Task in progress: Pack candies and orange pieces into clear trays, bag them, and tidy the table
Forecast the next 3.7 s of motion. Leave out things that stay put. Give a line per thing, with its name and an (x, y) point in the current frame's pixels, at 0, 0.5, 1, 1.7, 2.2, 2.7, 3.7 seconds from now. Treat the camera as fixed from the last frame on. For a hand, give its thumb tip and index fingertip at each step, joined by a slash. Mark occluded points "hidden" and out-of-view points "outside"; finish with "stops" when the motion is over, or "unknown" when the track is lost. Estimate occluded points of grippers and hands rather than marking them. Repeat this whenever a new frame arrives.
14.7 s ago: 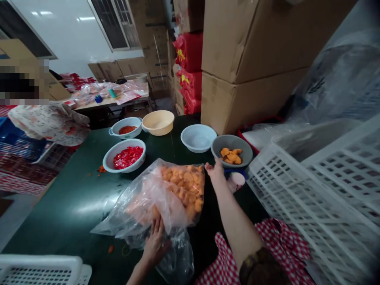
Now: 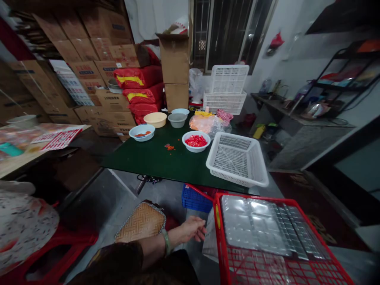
handful of small orange candies: (170, 147) (170, 147) (170, 147) (169, 148) (163, 144) (161, 147) (152, 146)
left hand: (207, 221)/(203, 225) (181, 167)/(171, 164) (173, 148)/(168, 143) (173, 148)/(173, 149) (165, 141)/(166, 145) (163, 146)/(163, 147) unknown

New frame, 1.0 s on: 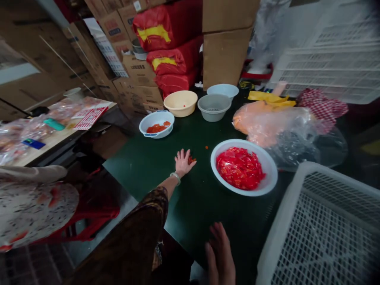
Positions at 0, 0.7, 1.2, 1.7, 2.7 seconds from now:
handful of small orange candies: (191, 160) (189, 160) (179, 155) (176, 161) (161, 157)
left hand: (195, 162)/(189, 151) (196, 162)/(195, 162) (183, 150)/(184, 157) (179, 157)/(180, 159) unknown

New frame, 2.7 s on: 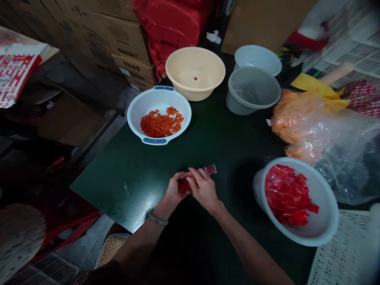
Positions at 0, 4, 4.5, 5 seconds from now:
cream plastic basin: (195, 73) hidden (215, 144) (220, 138)
handful of small orange candies: (184, 186) (248, 168) (216, 191) (182, 192)
right hand: (195, 174)/(194, 169) (214, 186)/(207, 186) (212, 191)/(216, 180) (179, 192)/(175, 185)

